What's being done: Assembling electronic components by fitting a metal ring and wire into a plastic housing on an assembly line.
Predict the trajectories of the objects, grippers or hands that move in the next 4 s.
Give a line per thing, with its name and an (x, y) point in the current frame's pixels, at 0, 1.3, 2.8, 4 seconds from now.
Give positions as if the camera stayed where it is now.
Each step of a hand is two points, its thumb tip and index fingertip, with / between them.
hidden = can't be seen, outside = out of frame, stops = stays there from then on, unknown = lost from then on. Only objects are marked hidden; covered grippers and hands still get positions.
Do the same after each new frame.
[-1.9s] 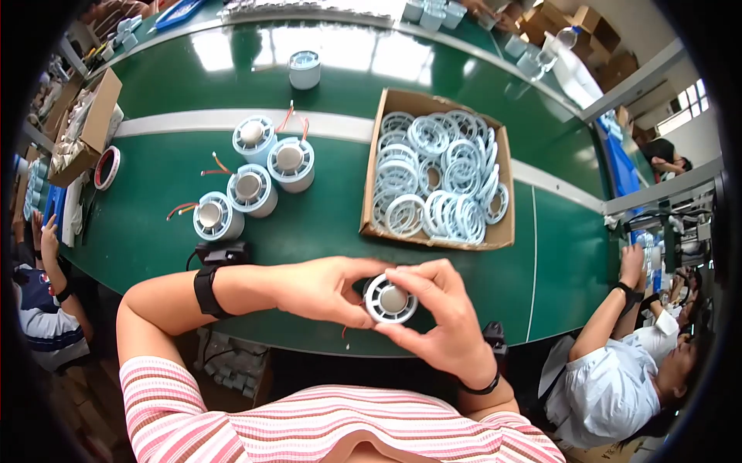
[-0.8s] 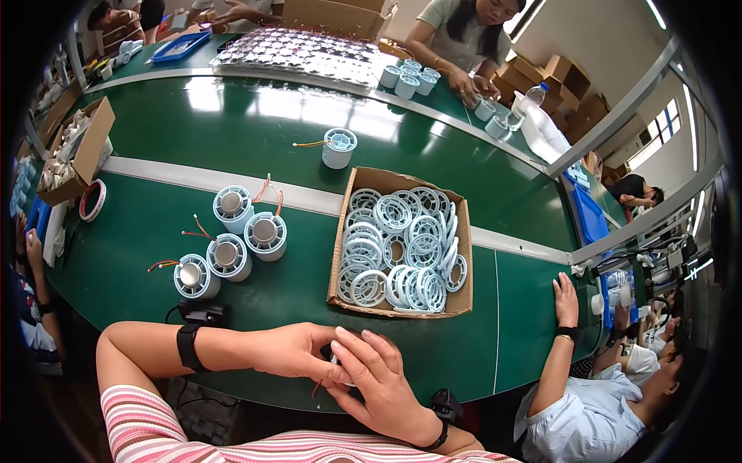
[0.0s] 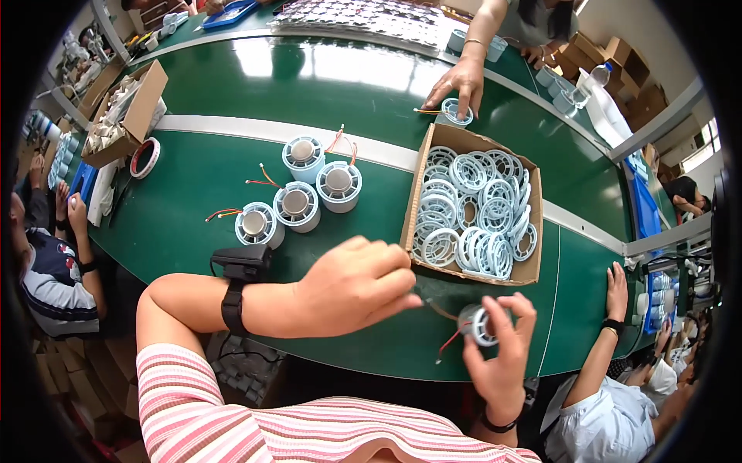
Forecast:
light blue motor housing with wires: (479, 325) (608, 298) hidden hidden
light blue motor housing with wires: (339, 185) (389, 277) (401, 315) (419, 335)
pale spoked plastic ring: hidden (512, 205) (454, 316) (421, 336)
left hand: (396, 309)/(409, 272) (382, 300)/(418, 239) (391, 343)/(417, 283) (407, 353)/(433, 320)
right hand: (474, 340)/(488, 302) (517, 205)/(519, 185) (445, 335)/(467, 292) (422, 360)/(424, 312)

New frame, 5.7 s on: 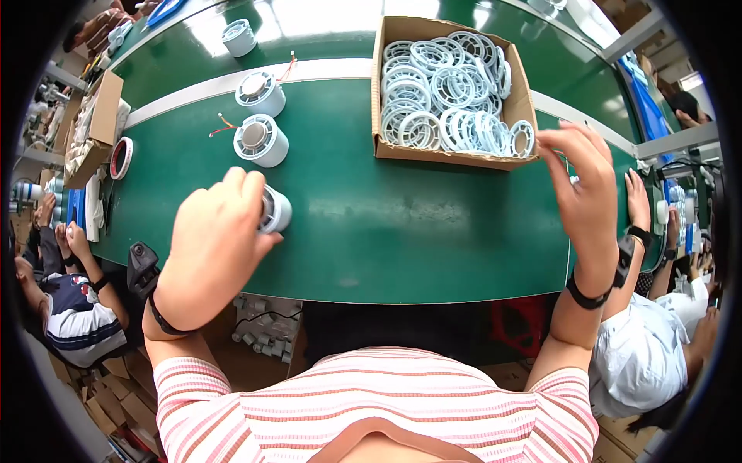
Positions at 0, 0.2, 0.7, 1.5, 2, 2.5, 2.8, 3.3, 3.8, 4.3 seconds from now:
light blue motor housing with wires: (271, 210) (366, 228) (399, 221) (410, 226) (421, 235) (425, 238) (427, 240) (425, 238) (457, 242) (613, 186)
light blue motor housing with wires: (261, 140) (261, 140) (261, 140) (261, 140) (261, 140) (261, 140) (261, 140) (261, 140) (261, 140) (333, 176)
pale spoked plastic ring: hidden hidden (511, 98) (453, 231) (423, 234) (430, 240) (432, 243) (430, 241) (466, 244) hidden
left hand: (267, 238)/(254, 186) (353, 251)/(357, 205) (401, 253)/(409, 191) (397, 256)/(424, 203) (402, 259)/(430, 202) (407, 263)/(433, 213) (410, 263)/(438, 212) (416, 261)/(433, 220) (390, 248)/(399, 206) (310, 200)/(332, 154)
right hand: (547, 155)/(549, 136) (500, 119)/(505, 97) (516, 101)/(522, 83) (451, 256)/(452, 218) (416, 265)/(438, 186) (426, 271)/(441, 200) (423, 275)/(437, 208) (424, 273)/(434, 206) (464, 259)/(462, 213) (536, 107)/(535, 91)

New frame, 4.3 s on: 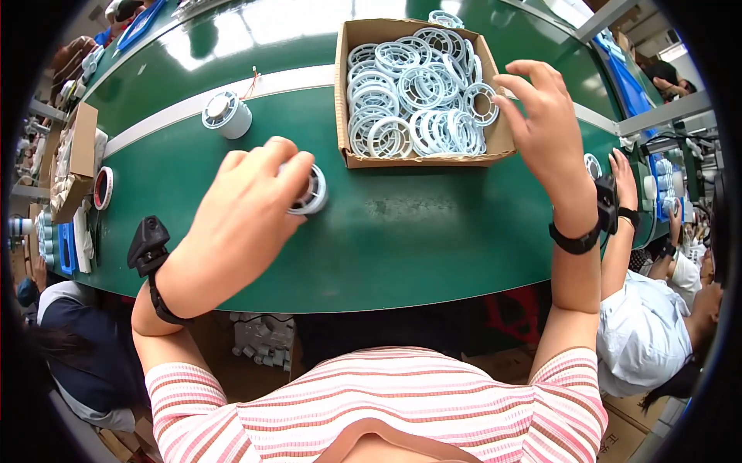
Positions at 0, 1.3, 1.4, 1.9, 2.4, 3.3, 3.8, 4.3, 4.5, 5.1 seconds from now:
light blue motor housing with wires: (305, 189) (394, 229) (396, 228) (399, 229) (398, 229) (543, 177) (572, 168) stops
light blue motor housing with wires: (227, 115) (227, 115) (227, 115) (227, 115) (227, 115) (230, 121) (339, 234) (366, 232) (369, 231) (397, 234)
pale spoked plastic ring: (481, 104) (423, 231) (407, 228) (402, 229) (402, 230) (554, 176) (581, 165) stops
pale spoked plastic ring: hidden hidden hidden hidden hidden hidden (468, 125) (441, 219) (442, 219) (399, 234)
left hand: (286, 214)/(301, 168) (390, 259)/(406, 201) (389, 256)/(405, 199) (393, 259)/(409, 201) (388, 256)/(412, 208) (235, 132)/(243, 94) (306, 262)/(336, 203) (353, 259)/(380, 192) (367, 259)/(384, 184) (390, 267)/(408, 206)
right hand: (505, 97)/(503, 81) (424, 256)/(436, 195) (411, 259)/(419, 190) (397, 256)/(411, 186) (399, 261)/(406, 200) (528, 184)/(538, 145) (471, 125)/(473, 106) (460, 219)/(461, 197) (444, 237)/(450, 201) (403, 264)/(406, 195)

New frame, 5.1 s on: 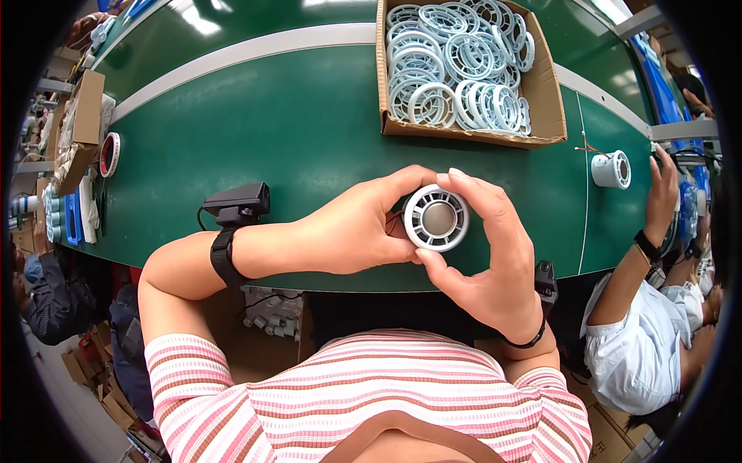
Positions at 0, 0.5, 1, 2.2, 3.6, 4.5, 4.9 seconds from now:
pale spoked plastic ring: (437, 218) (502, 194) (441, 218) (436, 230) hidden hidden hidden
left hand: (419, 251)/(444, 185) (426, 259)/(448, 200) (421, 249)/(450, 189) (428, 238)/(441, 201) (413, 235)/(432, 228) (417, 227)/(436, 225) (425, 211)/(441, 214)
right hand: (435, 250)/(451, 175) (490, 218)/(511, 168) (439, 249)/(465, 167) (431, 261)/(438, 197) (539, 4)/outside outside outside

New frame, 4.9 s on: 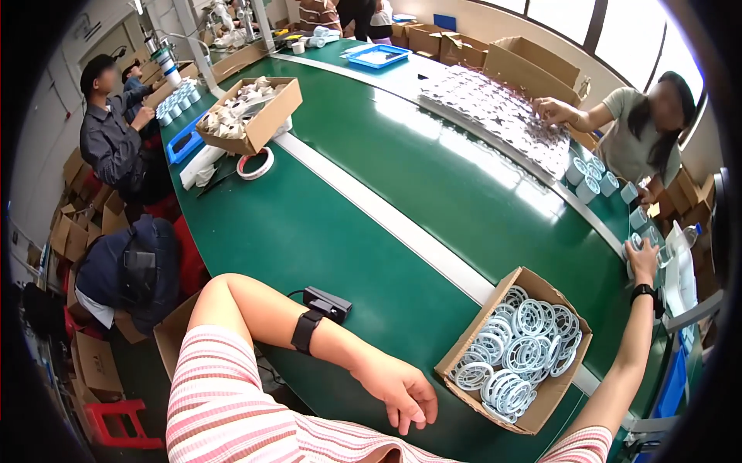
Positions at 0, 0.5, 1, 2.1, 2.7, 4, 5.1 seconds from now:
light blue motor housing with wires: hidden hidden (395, 308) (371, 321) stops
light blue motor housing with wires: hidden hidden (423, 261) (397, 285) stops
pale spoked plastic ring: hidden hidden hidden (505, 366) (465, 431) (424, 429) (422, 431)
left hand: (422, 420)/(428, 424) (435, 412)/(441, 416) (434, 424)/(440, 426) (400, 384)/(436, 373) (398, 434)/(434, 408) (395, 430)/(442, 415) (417, 437)/(443, 418)
right hand: (624, 240)/(640, 237) (628, 235)/(643, 222) (413, 325)/(406, 273) (501, 361)/(504, 351) (476, 433)/(490, 420) (398, 443)/(441, 415) (400, 443)/(439, 418)

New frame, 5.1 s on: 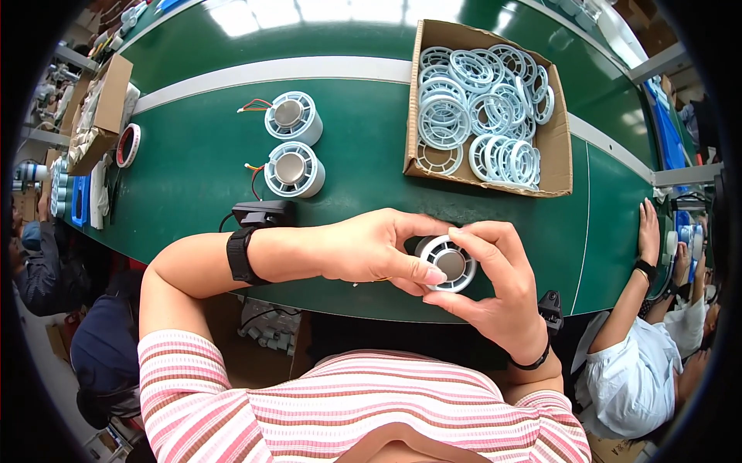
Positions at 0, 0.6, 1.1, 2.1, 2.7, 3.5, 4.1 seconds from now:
light blue motor housing with wires: (444, 263) (585, 224) hidden hidden hidden hidden hidden
light blue motor housing with wires: (294, 170) (312, 174) (415, 251) (427, 237) (435, 239) stops
pale spoked plastic ring: (448, 264) (593, 225) hidden hidden hidden hidden hidden
pale spoked plastic ring: hidden hidden (529, 157) (471, 247) (438, 239) (443, 240) (438, 244)
left hand: (445, 273)/(460, 238) (295, 202)/(311, 155) (392, 268)/(431, 226) (413, 263)/(441, 204) (417, 264)/(445, 211) (414, 270)/(449, 224) (432, 245)/(446, 225)
right hand: (434, 293)/(452, 235) (575, 230)/(586, 207) (540, 149)/(530, 131) (462, 270)/(482, 224) (426, 271)/(459, 191) (431, 273)/(452, 206) (430, 276)/(448, 210)

